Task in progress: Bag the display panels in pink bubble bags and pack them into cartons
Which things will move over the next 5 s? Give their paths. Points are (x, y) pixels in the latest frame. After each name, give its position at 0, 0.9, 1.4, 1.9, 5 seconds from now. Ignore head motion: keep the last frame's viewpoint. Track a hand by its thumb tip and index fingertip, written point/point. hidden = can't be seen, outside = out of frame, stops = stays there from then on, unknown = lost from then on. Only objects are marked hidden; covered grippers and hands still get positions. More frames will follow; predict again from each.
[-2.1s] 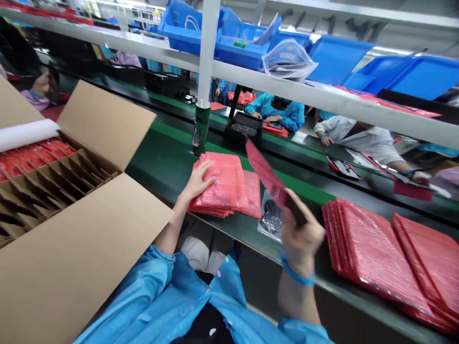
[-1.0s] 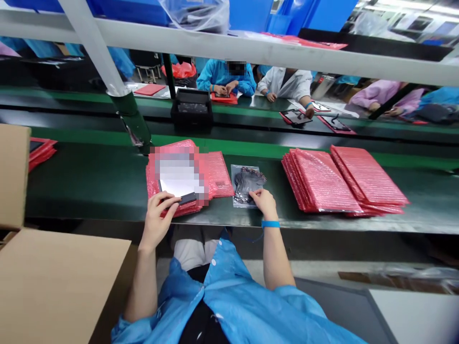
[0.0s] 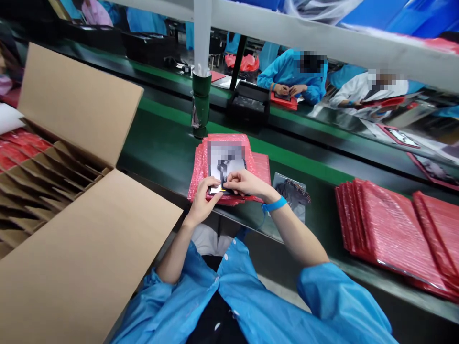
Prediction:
pink bubble bag: (261, 170) (261, 170) (261, 170) (261, 170) (230, 165)
left hand: (220, 192)/(219, 185) (220, 192)/(219, 185) (221, 193)/(222, 181) (220, 192)/(224, 184) (229, 177)/(228, 165)
right hand: (221, 187)/(230, 189) (220, 186)/(227, 187) (221, 187)/(228, 188) (228, 197)/(224, 192) unknown

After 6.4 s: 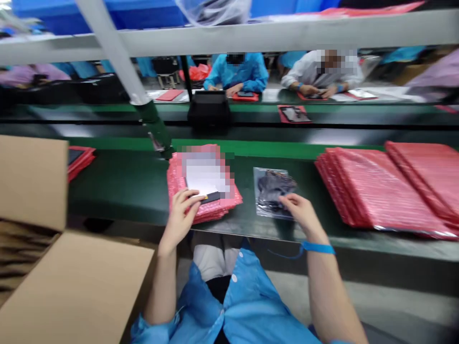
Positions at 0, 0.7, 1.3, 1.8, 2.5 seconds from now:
black flex cable: (276, 192) (197, 173) stops
left hand: (197, 202)/(204, 198) (195, 201)/(195, 197) stops
right hand: (275, 197)/(280, 203) (199, 194)/(208, 193) stops

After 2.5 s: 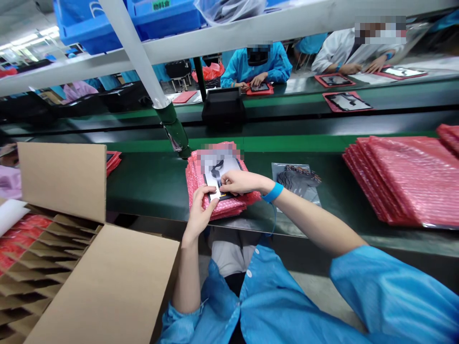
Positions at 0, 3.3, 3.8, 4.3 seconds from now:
display panel with silver back: (223, 172) hidden (242, 124) (224, 116)
black flex cable: (216, 171) hidden (235, 125) (218, 116)
stack of pink bubble bags and panels: (221, 183) hidden (244, 136) (224, 126)

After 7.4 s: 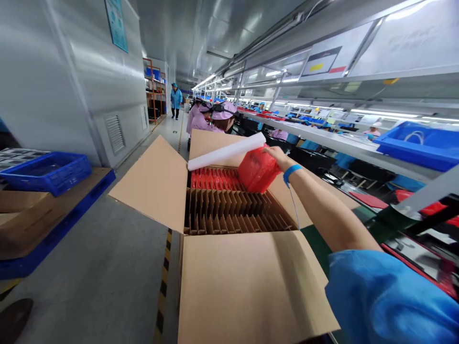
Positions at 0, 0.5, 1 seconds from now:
bundle of pink-bagged panels: (259, 170) (346, 210) outside

